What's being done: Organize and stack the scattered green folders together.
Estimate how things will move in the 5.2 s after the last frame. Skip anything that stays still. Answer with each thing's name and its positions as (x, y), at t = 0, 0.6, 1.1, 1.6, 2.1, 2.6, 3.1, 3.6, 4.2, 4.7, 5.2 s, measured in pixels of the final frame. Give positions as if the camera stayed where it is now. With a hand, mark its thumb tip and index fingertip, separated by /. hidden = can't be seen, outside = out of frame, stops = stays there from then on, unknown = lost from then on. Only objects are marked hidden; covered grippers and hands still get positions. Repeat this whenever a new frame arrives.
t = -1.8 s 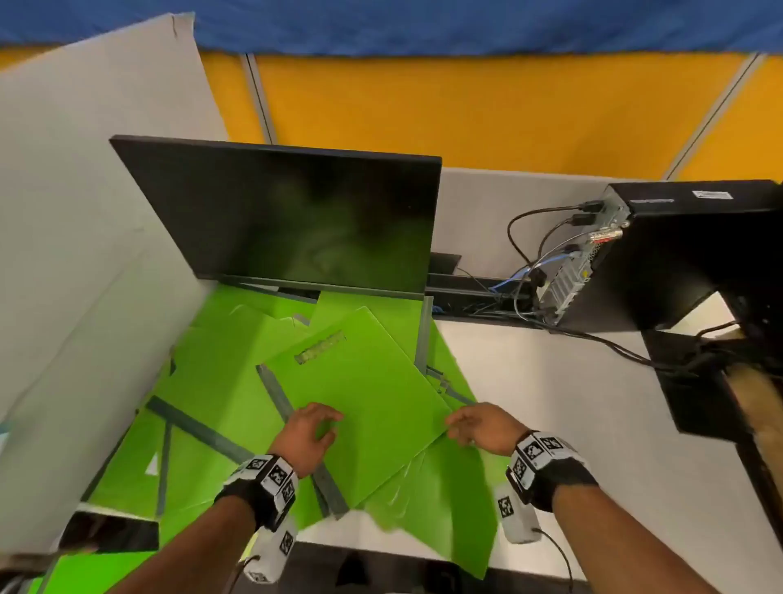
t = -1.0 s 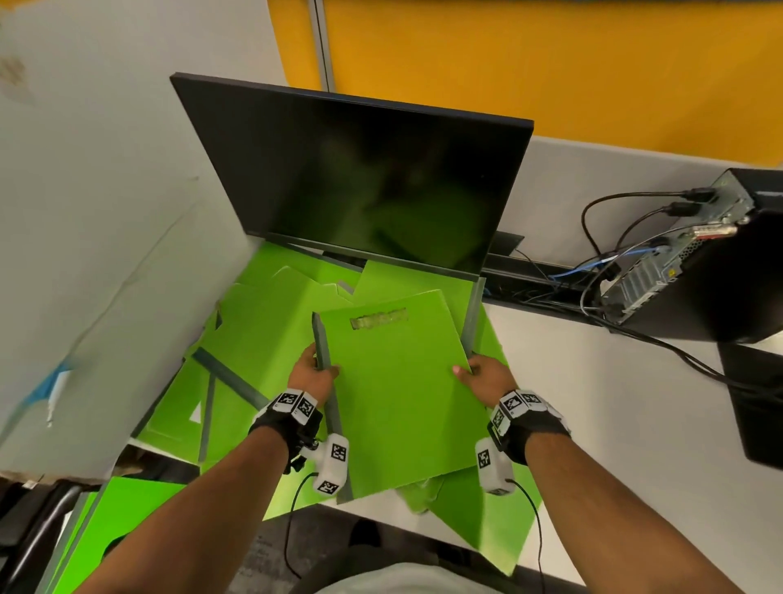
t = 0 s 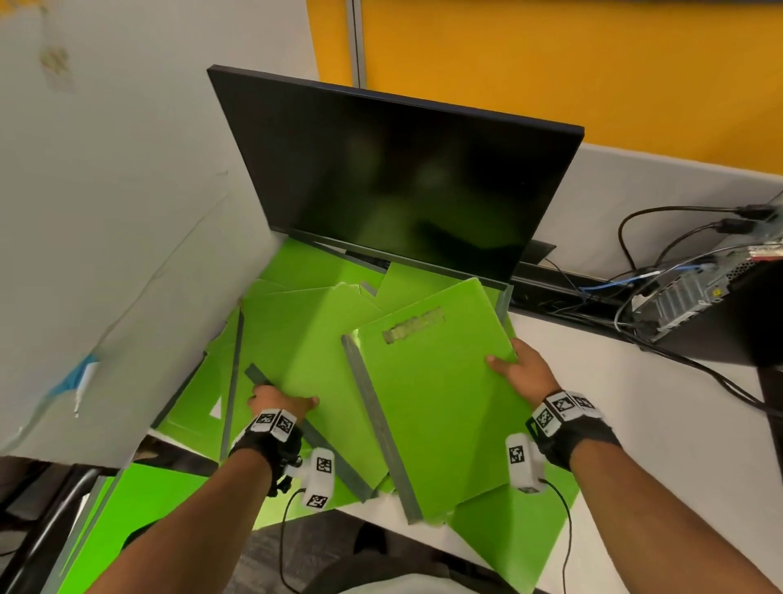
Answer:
green folder with scratched-off label (top of stack): (438, 394) (398, 417) (446, 409) (471, 413) (449, 406) (475, 413) (517, 410) (512, 422) (530, 426) (508, 416) (459, 406)
plain green folder with grey spine: (321, 386) (360, 385) hidden hidden hidden hidden hidden hidden hidden hidden hidden
plain green folder with grey spine: (275, 367) (275, 367) (313, 363) (327, 377) (383, 354) hidden hidden hidden hidden hidden hidden
green folder with orange writing: (422, 288) (422, 288) (422, 288) (422, 288) (422, 288) (422, 288) (422, 314) (399, 331) (427, 331) (352, 381) (314, 420)
left hand: (320, 398)/(267, 394) (347, 380)/(318, 364) (359, 386)/(354, 365) (299, 398)/(247, 368) (376, 378)/(371, 379) (402, 382)/(389, 355) (386, 353)/(369, 341) (373, 367)/(403, 342) (413, 352)/(435, 320) (313, 361)/(288, 339) (295, 400)/(257, 400)
right hand: (487, 357)/(494, 345) (437, 358)/(448, 353) (509, 377)/(516, 382) (531, 380)/(533, 363) (512, 391)/(512, 383) (533, 389)/(537, 390) (577, 391)/(580, 401) (576, 402)/(577, 406) (603, 418)/(598, 406) (569, 395)/(578, 399) (517, 386)/(515, 376)

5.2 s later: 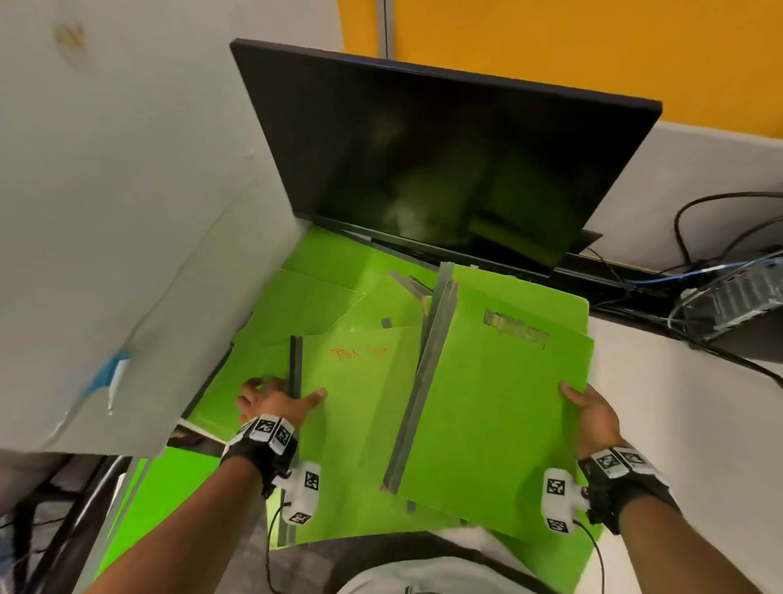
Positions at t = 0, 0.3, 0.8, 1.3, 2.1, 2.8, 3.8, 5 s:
green folder with scratched-off label (top of stack): (492, 404) (510, 411) (559, 426) (559, 442) (588, 477) (600, 475) (512, 429) (530, 446)
green folder with orange writing: (355, 435) (378, 410) (364, 420) (346, 436) (413, 402) (426, 375) (439, 394) hidden
green folder with black handwriting: (385, 312) (385, 312) (385, 312) (385, 312) (458, 400) (475, 388) hidden hidden
left hand: (323, 395)/(285, 393) (356, 370)/(338, 334) (407, 381)/(430, 377) (368, 413)/(413, 385) (435, 376)/(458, 335) (443, 342)/(457, 302) (481, 358)/(449, 319) (519, 313)/(518, 303)
right hand: (557, 386)/(553, 375) (574, 384)/(573, 377) (639, 425)/(629, 408) (641, 441)/(633, 423) (669, 458)/(661, 467) (693, 472)/(688, 466) (571, 395)/(608, 396) (607, 397)/(603, 389)

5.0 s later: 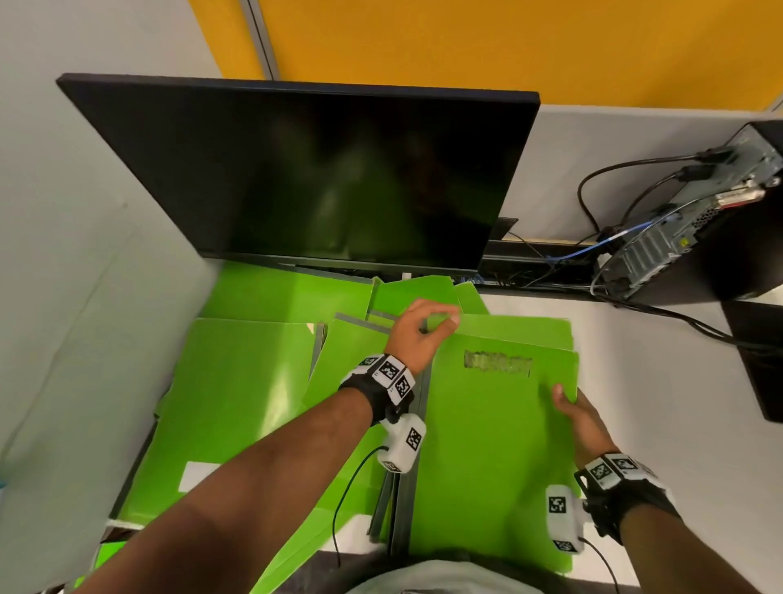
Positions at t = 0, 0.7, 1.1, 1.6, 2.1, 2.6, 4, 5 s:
green folder with scratched-off label (top of stack): (492, 447) (573, 426) (576, 427) (583, 447) (537, 431) (500, 417) (498, 418) (511, 440)
green folder with small pen mark: (345, 374) (392, 427) (396, 427) (434, 444) (358, 379) (303, 442) hidden hidden
green folder labelled I.T: (232, 410) (232, 410) (232, 410) (232, 410) (232, 410) (232, 410) (230, 421) (303, 375)
left hand: (455, 317)/(452, 307) (422, 390)/(426, 338) (431, 388)/(438, 339) (469, 412)/(476, 355) (350, 321)/(351, 293) (268, 402)/(252, 384) (318, 390)/(351, 394) (326, 338)/(337, 301)
right hand: (552, 382)/(548, 369) (641, 398)/(637, 391) (653, 407)/(646, 399) (658, 428)/(651, 416) (599, 402)/(591, 385) (558, 380)/(548, 371) (557, 371)/(557, 354) (571, 395)/(567, 381)

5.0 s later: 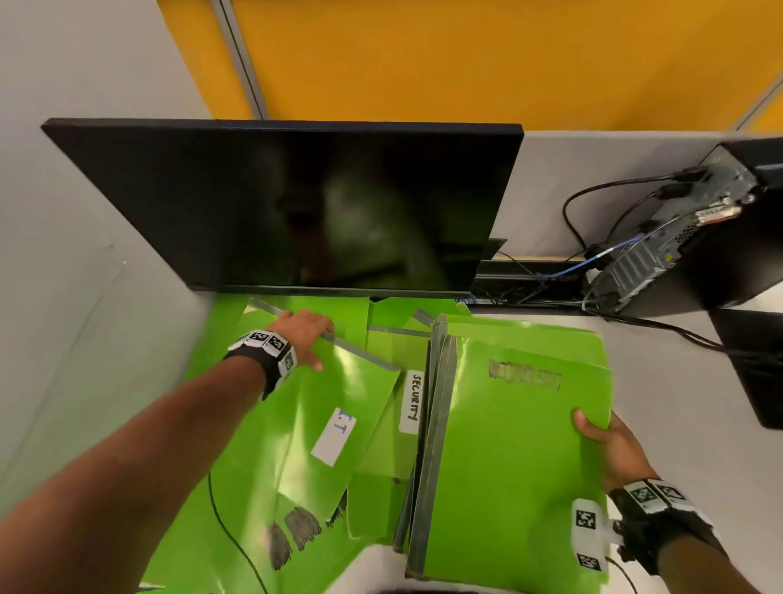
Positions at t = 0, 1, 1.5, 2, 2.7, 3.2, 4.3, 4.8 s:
green folder with scratched-off label (top of stack): (514, 463) (541, 463) (569, 477) (575, 495) (585, 478) (501, 431) (523, 446) (534, 450)
green folder labelled I.T: (300, 410) (365, 415) (368, 412) (412, 408) (423, 418) (408, 369) hidden hidden
green folder labelled SECURITY: (394, 404) (431, 352) hidden hidden hidden (436, 387) hidden hidden
darker green folder with grey spine: hidden (453, 329) (453, 329) hidden hidden hidden (392, 373) (401, 391)
left hand: (322, 367)/(331, 328) (388, 369)/(389, 332) (392, 371)/(409, 332) (436, 369)/(445, 334) (459, 371)/(457, 333) (426, 348)/(413, 336) (409, 396)/(344, 393) (402, 416)/(365, 378)
right hand: (572, 413)/(566, 400) (610, 437)/(608, 418) (641, 457)/(644, 437) (655, 460)/(650, 438) (666, 456)/(653, 436) (568, 407)/(561, 390) (566, 387)/(559, 370) (573, 382)/(566, 368)

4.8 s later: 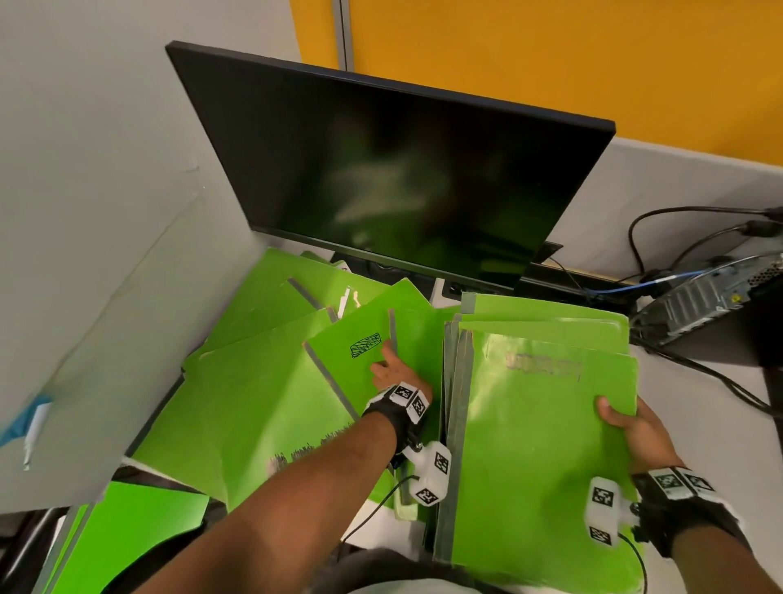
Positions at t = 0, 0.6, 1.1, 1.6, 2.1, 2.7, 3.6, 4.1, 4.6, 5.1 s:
green folder with scratched-off label (top of stack): (541, 456) (525, 457) (534, 457) (516, 459) (503, 465) (518, 468) (526, 419) (505, 427) (495, 438) (497, 456)
green folder with hatched black label: (367, 355) (367, 355) (367, 355) (367, 355) (367, 355) (367, 355) (396, 377) (403, 394) (425, 392) hidden
darker green folder with grey spine: (422, 367) (433, 407) (432, 415) (400, 428) (398, 443) (389, 458) hidden hidden hidden hidden
left hand: (418, 391)/(390, 348) (434, 359)/(432, 366) (432, 370)/(423, 357) (391, 374)/(375, 362) (389, 412)/(393, 380) (401, 404)/(364, 409) (373, 383)/(361, 382) (394, 396)/(395, 390) (435, 340)/(405, 304) (459, 370)/(426, 335)
right hand: (598, 400)/(594, 385) (567, 386)/(566, 380) (583, 394)/(582, 391) (559, 395)/(564, 382) (548, 403)/(553, 389) (568, 409)/(562, 387) (585, 373)/(578, 359) (549, 374)/(550, 360) (555, 379)/(551, 365) (549, 402)/(547, 384)

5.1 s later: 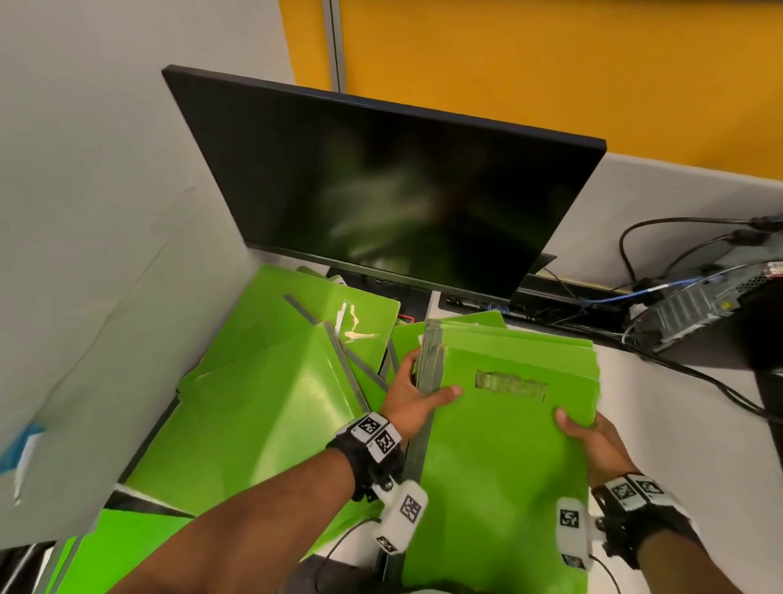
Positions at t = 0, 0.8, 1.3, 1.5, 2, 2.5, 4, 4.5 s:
green folder with scratched-off label (top of stack): (502, 472) (528, 473) (532, 479) (539, 484) (579, 488) (592, 469) (589, 472) (547, 460)
green folder with four black scribbles: (269, 416) (299, 425) (298, 415) (345, 371) (415, 431) (461, 428) (496, 422) (349, 371)
green folder labelled DOCUMENT: (416, 340) (416, 340) (416, 340) (416, 340) (416, 340) hidden (581, 380) (361, 364)
left hand: (460, 384)/(426, 350) (331, 412)/(384, 369) (338, 402)/(374, 364) (375, 334)/(373, 296) (393, 355)/(361, 360) (429, 368)/(392, 364) (477, 374)/(464, 365) (280, 319)/(281, 300)
right hand: (551, 415)/(548, 396) (586, 419)/(586, 409) (594, 428)/(592, 416) (606, 434)/(603, 422) (645, 438)/(634, 421) (658, 418)/(645, 400) (651, 418)/(640, 405) (609, 404)/(597, 392)

